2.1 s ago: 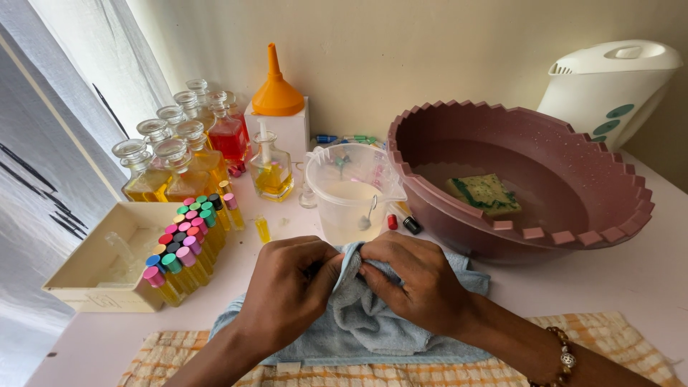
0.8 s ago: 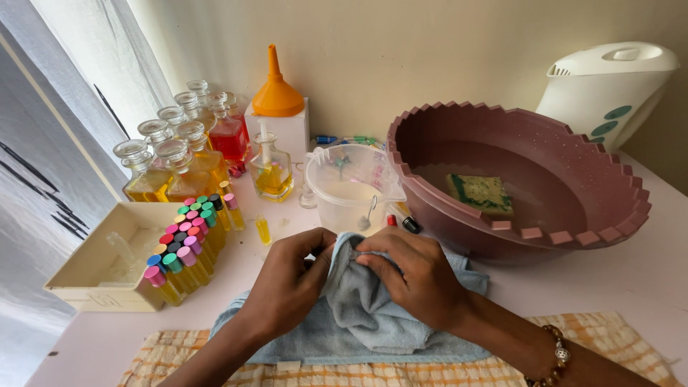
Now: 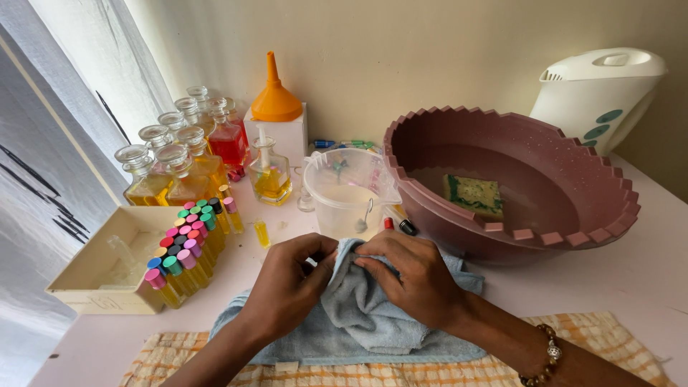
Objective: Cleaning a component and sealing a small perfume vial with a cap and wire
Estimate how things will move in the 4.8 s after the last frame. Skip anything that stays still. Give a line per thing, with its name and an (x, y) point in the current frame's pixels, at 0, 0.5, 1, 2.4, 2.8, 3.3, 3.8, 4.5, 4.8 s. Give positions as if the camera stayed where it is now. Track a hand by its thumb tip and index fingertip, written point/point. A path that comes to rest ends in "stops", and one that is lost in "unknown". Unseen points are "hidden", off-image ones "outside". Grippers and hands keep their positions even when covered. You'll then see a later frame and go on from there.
left hand: (339, 256)/(345, 265) (337, 265)/(335, 274) (341, 266)/(342, 272) (331, 264)/(335, 276) (342, 265)/(324, 286) (340, 262)/(345, 280) (342, 282)/(350, 284) (347, 263)/(356, 269) (343, 262)/(346, 279)

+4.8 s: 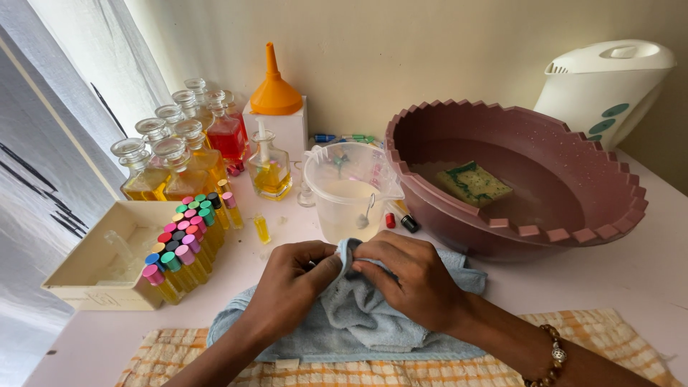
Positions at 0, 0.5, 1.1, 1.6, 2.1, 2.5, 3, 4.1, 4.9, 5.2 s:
left hand: (343, 258)/(347, 275) (341, 244)/(354, 249) (348, 258)/(332, 275) (340, 265)/(328, 273) (336, 270)/(338, 263) (347, 261)/(351, 256) (344, 266)/(336, 262) (346, 259)/(350, 238) (334, 266)/(346, 254) (355, 260)/(345, 251)
right hand: (354, 262)/(356, 261) (358, 255)/(352, 244) (355, 262)/(368, 272) (374, 252)/(370, 253) (373, 247)/(369, 245) (370, 250)/(367, 246) (381, 244)/(373, 238) (347, 275)/(349, 261) (373, 236)/(371, 235) (404, 230)/(393, 251)

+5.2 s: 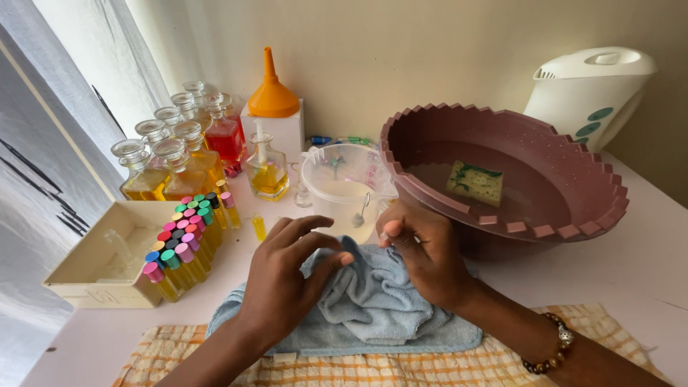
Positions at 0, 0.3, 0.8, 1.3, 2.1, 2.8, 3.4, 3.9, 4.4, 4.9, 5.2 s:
light blue towel: (348, 307) (348, 307) (348, 307) (348, 307) (348, 307) (366, 310) (351, 305) stops
small clear rollerball insert: hidden hidden (334, 231) (350, 246) hidden hidden hidden hidden hidden hidden hidden
left hand: (350, 256)/(340, 248) (356, 269)/(360, 261) (331, 234)/(347, 231) (345, 250)/(353, 243) (353, 249)/(353, 262) (374, 314)/(365, 318) (342, 259)/(326, 281) (350, 255)/(354, 273) (342, 263)/(343, 276) (344, 267)/(349, 270) (342, 268)/(345, 275)
right hand: (396, 226)/(386, 248) (354, 268)/(368, 278) (374, 226)/(367, 222) (354, 253)/(346, 237) (354, 252)/(355, 245) (363, 264)/(357, 241) (352, 257)/(351, 242) (358, 246)/(363, 256) (354, 254)/(352, 246) (346, 266)/(364, 261) (341, 270)/(353, 253)

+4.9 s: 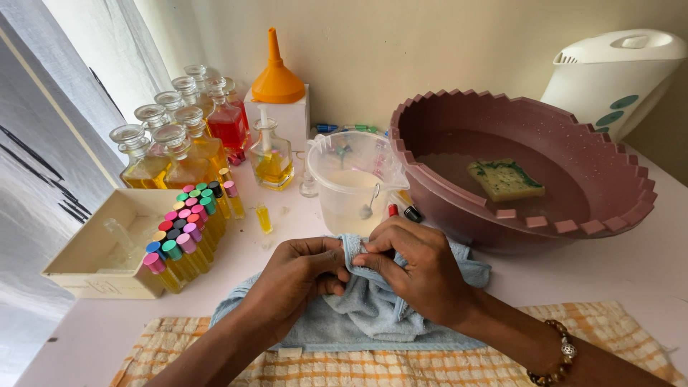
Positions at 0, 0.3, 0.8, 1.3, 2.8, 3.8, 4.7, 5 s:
small clear rollerball insert: hidden hidden hidden hidden (348, 236) (359, 246) (356, 253) (354, 250)
small glass vial of yellow perfume: (263, 218) (263, 218) (263, 218) (263, 218) (263, 218) (263, 218) (353, 274) (353, 274)
left hand: (350, 260)/(355, 264) (349, 261)/(351, 269) (353, 262)/(354, 273) (352, 263)/(352, 271) (349, 234)/(349, 249) (271, 217)/(258, 173) (359, 278)/(353, 225) (360, 273)/(353, 224)
right hand: (354, 260)/(372, 255) (348, 264)/(361, 246) (351, 264)/(369, 260) (354, 261)/(374, 264) (393, 235)/(360, 217) (354, 251)/(355, 245) (357, 249)/(352, 240) (359, 250)/(348, 241)

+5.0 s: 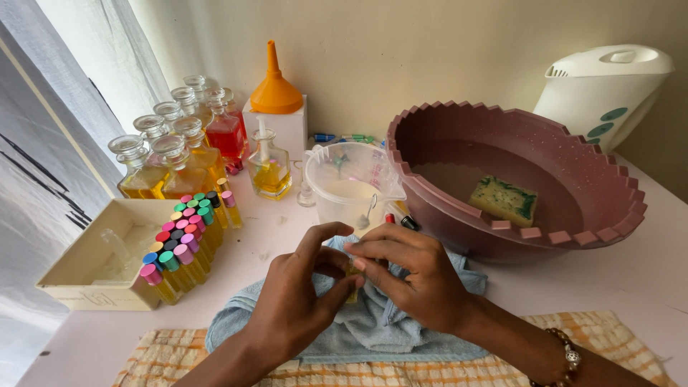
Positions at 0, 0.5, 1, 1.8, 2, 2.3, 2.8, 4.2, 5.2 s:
small clear rollerball insert: (353, 261) (352, 246) (354, 248) hidden hidden hidden hidden (224, 228) (224, 228)
small glass vial of yellow perfume: (351, 285) (353, 279) (354, 278) (235, 243) (235, 243) (236, 247) (239, 250) (231, 244) (231, 244)
left hand: (358, 283)/(351, 235) (360, 268)/(342, 223) (362, 269)/(345, 224) (237, 241)/(242, 224) (233, 242)/(241, 223) (233, 235)/(243, 224) (234, 250)/(244, 223) (280, 166)/(286, 145) (367, 168)/(378, 176)
right hand: (357, 261)/(346, 251) (342, 310)/(342, 231) (347, 296)/(348, 234) (344, 298)/(338, 224) (345, 296)/(336, 225) (345, 296)/(336, 228) (346, 296)/(335, 229) (344, 297)/(330, 237) (341, 284)/(338, 271)

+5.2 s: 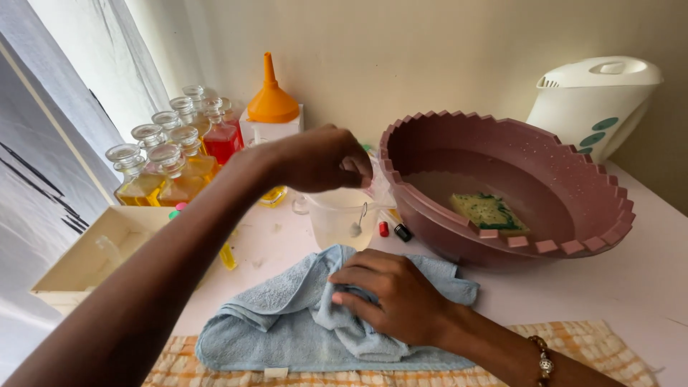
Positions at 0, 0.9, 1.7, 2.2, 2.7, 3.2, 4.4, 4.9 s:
small pink cap: hidden hidden hidden hidden (373, 150) (385, 173) (359, 166) (365, 155)
bent wire with swab tip: (361, 218) (361, 218) (361, 218) (361, 218) hidden hidden (374, 113) (377, 114)
left hand: (360, 179)/(371, 187) (223, 155)/(236, 152) (231, 177)/(235, 168) (222, 95)/(222, 88) (364, 147)/(378, 160) (387, 179)/(393, 183) (354, 183)/(361, 177) (375, 158)/(355, 163)
right hand: (332, 296)/(329, 282) (353, 242)/(349, 212) (352, 243)/(347, 214) (379, 219)/(351, 211) (409, 202)/(391, 213) (388, 209)/(388, 211) (381, 96)/(384, 89) (380, 91)/(387, 88)

